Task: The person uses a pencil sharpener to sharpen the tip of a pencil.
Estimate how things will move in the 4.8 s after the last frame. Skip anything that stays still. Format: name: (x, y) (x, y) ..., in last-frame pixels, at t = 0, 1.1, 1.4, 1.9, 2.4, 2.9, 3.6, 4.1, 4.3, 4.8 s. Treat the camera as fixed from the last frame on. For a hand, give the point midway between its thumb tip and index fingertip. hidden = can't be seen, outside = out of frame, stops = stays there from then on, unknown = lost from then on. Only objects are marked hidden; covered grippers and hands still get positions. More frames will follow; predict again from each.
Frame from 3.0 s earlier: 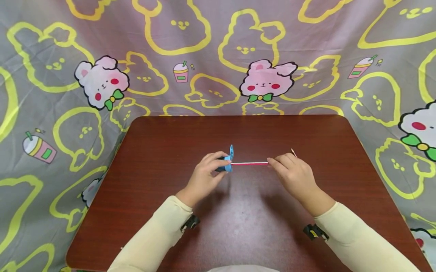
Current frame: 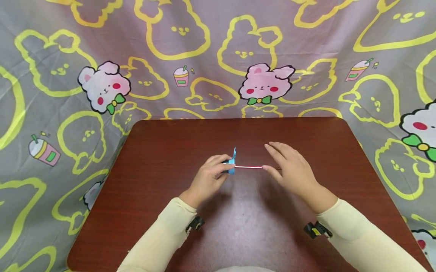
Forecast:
right hand: (264, 157) (267, 181) (266, 178) (264, 157) (264, 166) (263, 178) (262, 160) (264, 167) (261, 173) (264, 179)

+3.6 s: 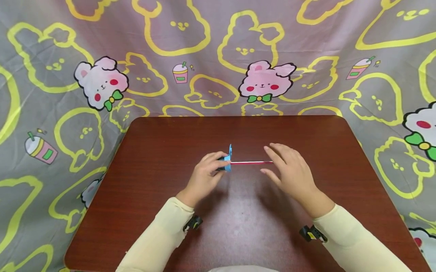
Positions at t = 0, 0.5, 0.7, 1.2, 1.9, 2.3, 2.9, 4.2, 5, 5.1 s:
red and white striped pencil: (254, 162) (255, 167) (255, 170) (258, 173) (254, 166) (255, 168) (255, 170) (253, 164) (257, 168) (257, 166)
right hand: (263, 159) (264, 167) (261, 173) (264, 178) (265, 164) (266, 167) (264, 174) (265, 163) (265, 171) (266, 168)

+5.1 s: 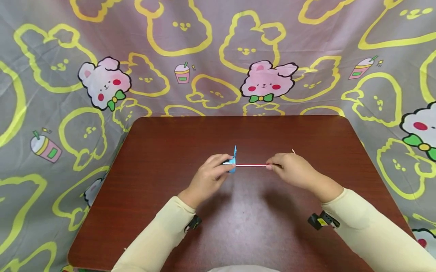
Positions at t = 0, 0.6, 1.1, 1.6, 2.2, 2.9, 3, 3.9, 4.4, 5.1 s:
right hand: (266, 168) (266, 157) (270, 159) (266, 168) (265, 160) (273, 159) (272, 161) (265, 159) (266, 167) (265, 167)

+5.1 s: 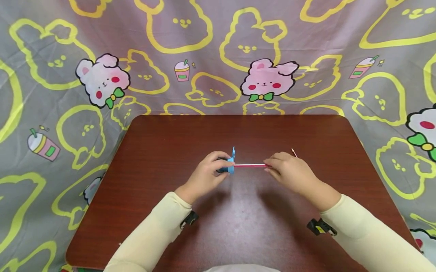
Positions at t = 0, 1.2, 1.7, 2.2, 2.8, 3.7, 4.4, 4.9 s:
red and white striped pencil: (256, 165) (259, 175) (264, 174) (271, 170) (281, 161) (283, 164) stops
right hand: (265, 167) (272, 180) (276, 179) (282, 175) (288, 169) (286, 173) stops

